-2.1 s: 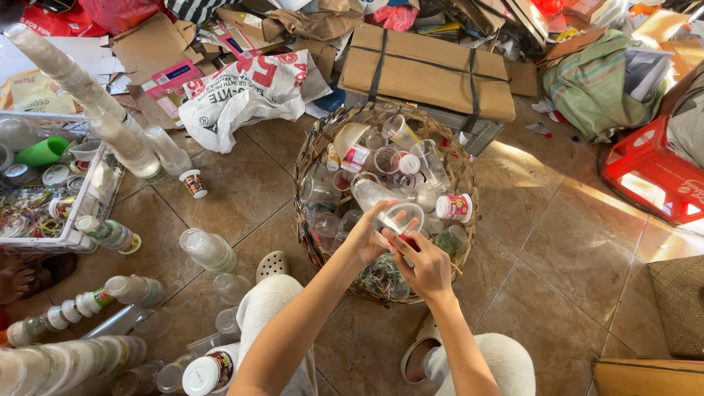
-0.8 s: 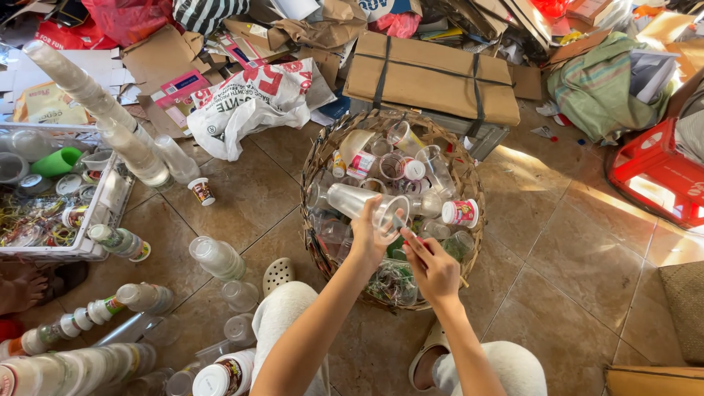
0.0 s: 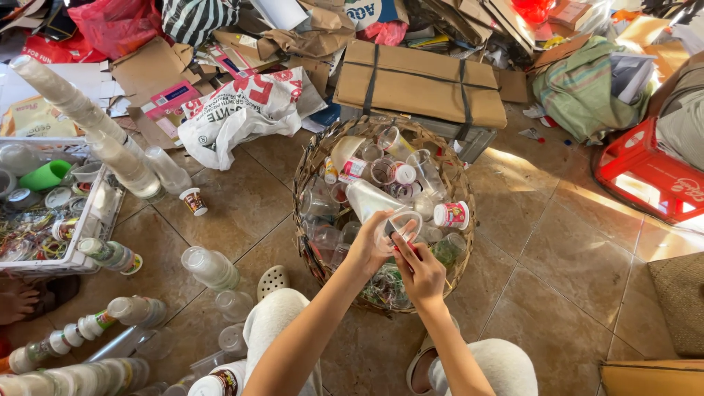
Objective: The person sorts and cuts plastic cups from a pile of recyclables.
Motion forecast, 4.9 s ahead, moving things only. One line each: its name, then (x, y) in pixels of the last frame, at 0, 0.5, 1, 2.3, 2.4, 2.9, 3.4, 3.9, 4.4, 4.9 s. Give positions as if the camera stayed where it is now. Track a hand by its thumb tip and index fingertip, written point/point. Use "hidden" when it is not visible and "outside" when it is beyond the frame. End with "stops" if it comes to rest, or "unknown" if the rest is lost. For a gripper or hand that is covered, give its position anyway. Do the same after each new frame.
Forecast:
tall clear plastic cup: (381, 212) (379, 211) (368, 206) (372, 190) (370, 190) (375, 201) (376, 204) (382, 211) (380, 212) (378, 217)
red-handled scissors: (406, 250) (411, 253) (412, 253) (414, 256) (411, 253) (430, 240) (431, 240) (440, 236) stops
left hand: (387, 212)/(397, 212) (386, 214)/(389, 211) (372, 202)/(379, 201) (376, 192)/(371, 183) (375, 192)/(372, 184) (369, 191)/(378, 189) (375, 190)/(381, 198) (378, 194)/(381, 201) (379, 198)/(384, 204) (390, 207)/(377, 214)
right hand: (395, 252)/(395, 234) (399, 249)/(401, 230) (404, 251)/(405, 228) (401, 255)/(395, 234) (401, 254)/(395, 232) (418, 242)/(414, 220) (420, 242)/(414, 221) (426, 239)/(421, 220) (422, 244)/(416, 225) (430, 243)/(423, 225)

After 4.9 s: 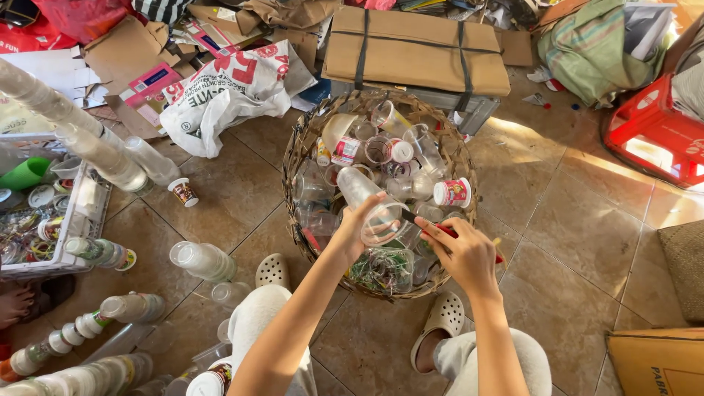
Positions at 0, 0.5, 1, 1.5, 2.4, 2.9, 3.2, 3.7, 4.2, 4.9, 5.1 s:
tall clear plastic cup: (370, 206) (372, 203) (374, 208) (360, 186) (376, 191) (377, 192) (378, 191) (361, 183) (353, 180) stops
red-handled scissors: (439, 230) (437, 234) (443, 230) (404, 252) (426, 254) (425, 255) (427, 253) (435, 251) (434, 242) (443, 237) (440, 236)
left hand: (382, 196)/(370, 201) (375, 194)/(378, 196) (384, 199)/(380, 203) (356, 184)/(370, 184) (357, 185)/(390, 187) (359, 185)/(393, 189) (360, 184)/(398, 191) (348, 179)/(382, 180) (340, 175)/(376, 175) stops
right hand: (427, 234)/(418, 215) (422, 241)/(413, 223) (424, 233)/(418, 215) (387, 252)/(382, 230) (434, 236)/(417, 200) (430, 237)/(414, 205) (430, 235)/(415, 204) (436, 227)/(426, 199) (415, 233)/(413, 227) (423, 227)/(425, 232) (420, 229)/(422, 231)

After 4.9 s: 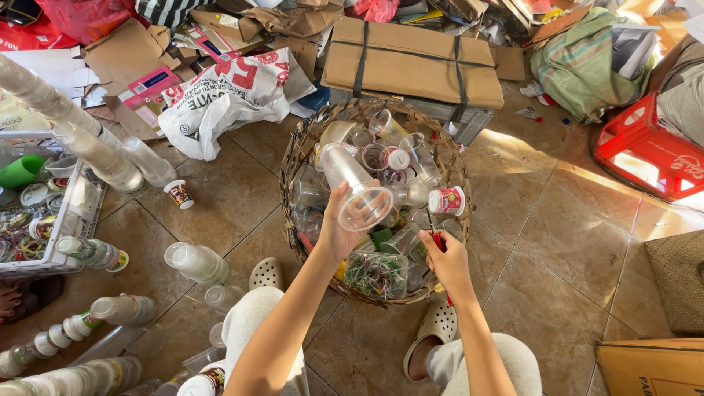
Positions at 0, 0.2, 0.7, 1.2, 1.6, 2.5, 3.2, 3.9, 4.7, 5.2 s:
tall clear plastic cup: (354, 187) (354, 187) (360, 189) (376, 205) (383, 209) (386, 210) (380, 205) (369, 188) (340, 187) (335, 188)
red-handled scissors: (439, 245) (436, 244) (432, 248) (412, 254) (412, 255) (410, 252) (413, 258) (414, 281) (403, 283) (400, 281)
left hand: (342, 184)/(375, 184) (342, 184)/(375, 184) (367, 196)/(361, 182) (374, 198)/(394, 205) (380, 203)/(403, 211) (382, 204)/(407, 215) (377, 204)/(393, 204) (387, 210)/(355, 177) (372, 201)/(333, 167) (369, 202)/(330, 171)
right hand: (420, 235)/(421, 240) (417, 237)/(419, 239) (418, 234)/(415, 227) (391, 248)/(388, 229) (393, 245)/(390, 226) (391, 249)/(384, 232) (392, 250)/(387, 229) (418, 235)/(401, 217) (402, 244)/(387, 231) (397, 249)/(382, 234)

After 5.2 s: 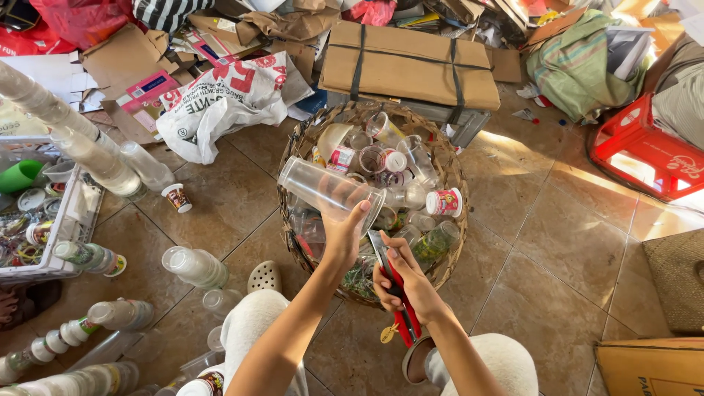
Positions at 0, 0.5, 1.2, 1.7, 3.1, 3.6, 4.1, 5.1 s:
tall clear plastic cup: (331, 192) (333, 190) (336, 191) (335, 191) (335, 192) (342, 194) (349, 199) (352, 207)
red-handled scissors: (396, 285) (391, 286) (389, 285) (385, 276) (387, 285) (391, 268) (402, 259) (417, 248)
left hand: (365, 206)/(326, 176) (369, 208)/(328, 173) (367, 206)/(330, 176) (362, 200)/(332, 177) (349, 195)/(341, 178) (353, 199)/(352, 183) (355, 199)/(365, 194) (354, 198)/(359, 197)
right hand: (393, 252)/(378, 238) (390, 253)/(377, 238) (385, 256)/(374, 238) (371, 263)/(363, 243) (382, 264)/(366, 246) (378, 260)/(369, 241) (387, 258)/(376, 238) (396, 252)/(387, 230)

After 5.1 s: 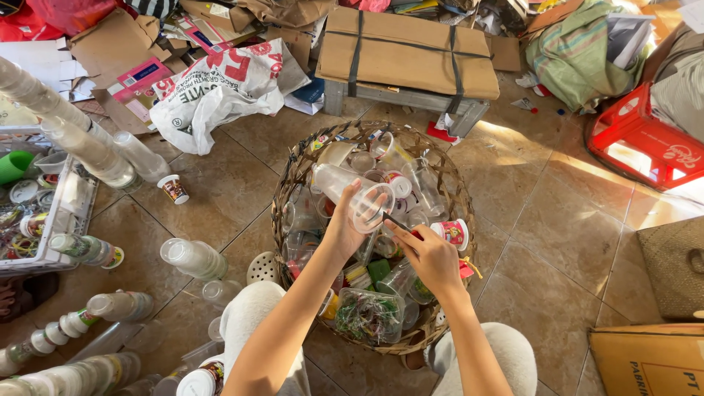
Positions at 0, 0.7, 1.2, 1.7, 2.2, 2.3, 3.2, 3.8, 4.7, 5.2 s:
tall clear plastic cup: (352, 195) (356, 197) (358, 199) (359, 201) (358, 196) (359, 196) (355, 191) (356, 191) (362, 197) (365, 205)
red-handled scissors: (417, 236) (416, 239) (415, 241) (413, 242) (415, 237) (417, 237) (420, 234) (426, 236) (432, 233) (434, 234)
left hand: (354, 186)/(359, 184) (355, 184)/(360, 187) (354, 187)/(364, 190) (352, 187)/(365, 191) (352, 183)/(368, 188) (353, 182)/(366, 187) (350, 179)/(366, 182) (355, 182)/(371, 187) (362, 186)/(371, 189) (367, 190)/(371, 195)
right hand: (396, 240)/(387, 219) (398, 243)/(389, 223) (396, 244)/(389, 224) (396, 246)/(388, 224) (399, 242)/(392, 222) (401, 242)/(394, 221) (403, 239)/(394, 219) (405, 239)/(394, 220) (409, 231)/(401, 214) (411, 232)/(402, 216)

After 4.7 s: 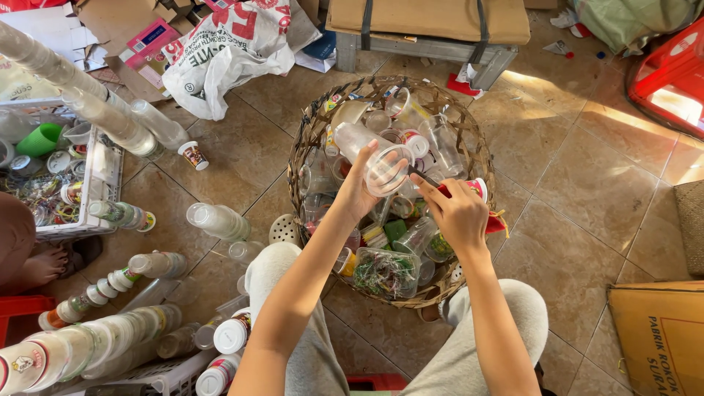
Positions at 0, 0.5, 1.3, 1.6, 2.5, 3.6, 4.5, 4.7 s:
tall clear plastic cup: (373, 157) (376, 165) (379, 165) (365, 146) (342, 147) (344, 143) stops
red-handled scissors: (445, 192) (447, 194) (437, 201) (399, 226) (393, 224) stops
left hand: (372, 145)/(383, 148) (378, 149)/(384, 155) (382, 159)/(394, 160) (373, 158)/(387, 138) (334, 143)/(360, 131) (340, 145)/(364, 131) (342, 146)/(361, 129) (346, 148)/(350, 118)
right hand: (422, 191)/(412, 173) (424, 192)/(414, 176) (416, 201)/(408, 188) (395, 214)/(387, 191) (374, 217)/(370, 194) stops

